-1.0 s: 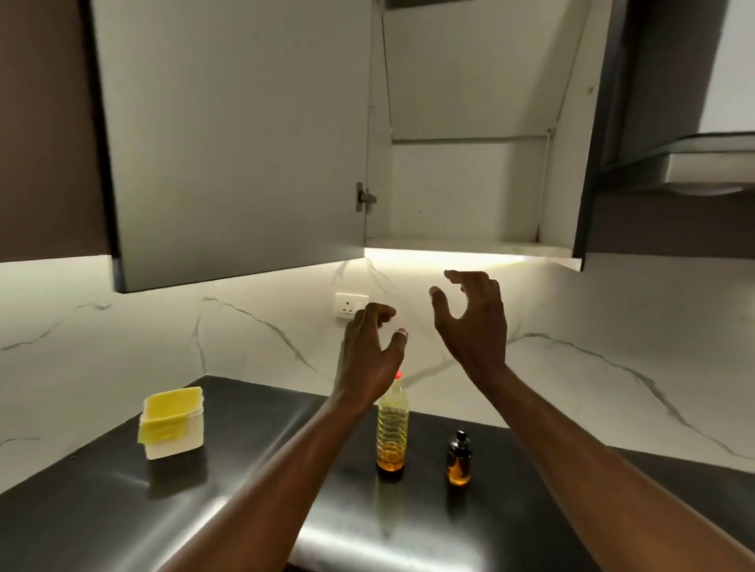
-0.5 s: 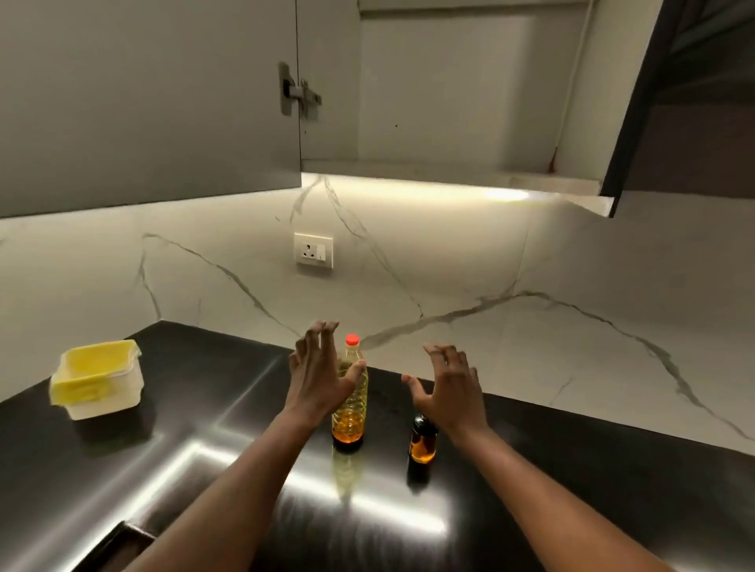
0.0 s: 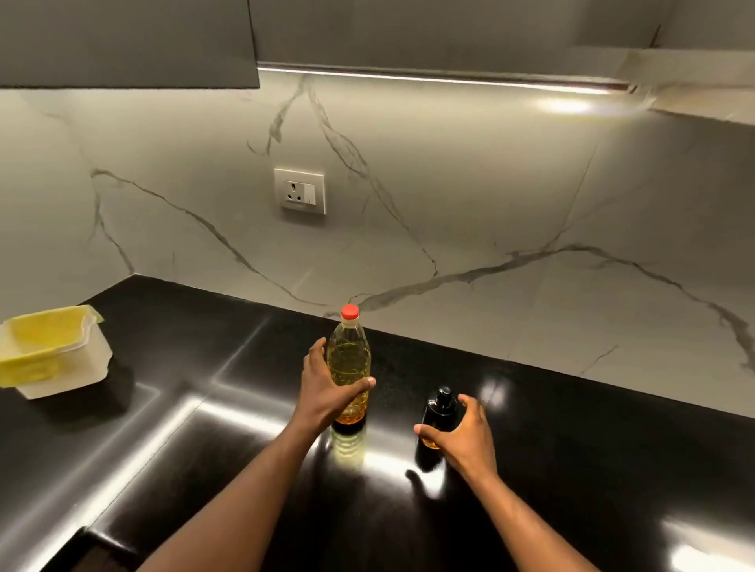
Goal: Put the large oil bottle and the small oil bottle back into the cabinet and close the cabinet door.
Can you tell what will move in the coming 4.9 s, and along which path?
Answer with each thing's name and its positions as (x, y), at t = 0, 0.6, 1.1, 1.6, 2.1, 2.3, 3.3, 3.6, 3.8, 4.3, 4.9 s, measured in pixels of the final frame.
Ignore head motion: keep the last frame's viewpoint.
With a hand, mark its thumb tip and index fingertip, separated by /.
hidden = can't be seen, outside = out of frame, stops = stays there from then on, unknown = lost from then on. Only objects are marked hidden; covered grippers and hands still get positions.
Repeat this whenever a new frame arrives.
large clear oil bottle with red cap: (349, 372) (353, 369) (361, 334) (388, 207) outside outside outside outside stops
small amber oil bottle with black cap: (440, 418) (439, 415) (453, 373) (497, 241) outside outside outside stops
left hand: (377, 381)/(325, 339) (374, 378)/(347, 346) (385, 341)/(351, 302) (429, 203)/(382, 159) outside outside outside outside outside unknown
right hand: (414, 428)/(458, 397) (417, 427)/(442, 412) (432, 389)/(458, 365) (470, 254)/(504, 211) outside outside outside outside outside unknown

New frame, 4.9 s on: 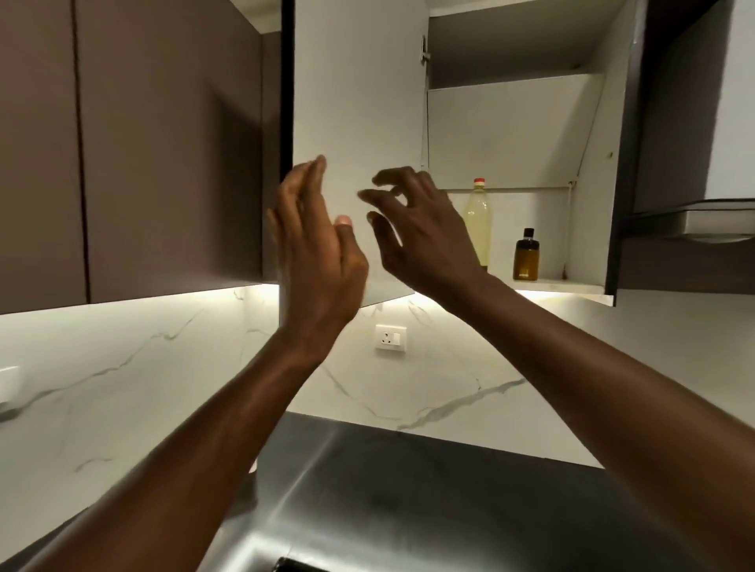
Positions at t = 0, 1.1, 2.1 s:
brown cabinet door with white inner side: (357, 130) (496, 164) (506, 175)
left hand: (343, 218)/(319, 165) (496, 262)/(485, 243) (524, 280)/(508, 250)
right hand: (373, 220)/(368, 193) (532, 272)/(535, 236) (556, 279)/(581, 245)

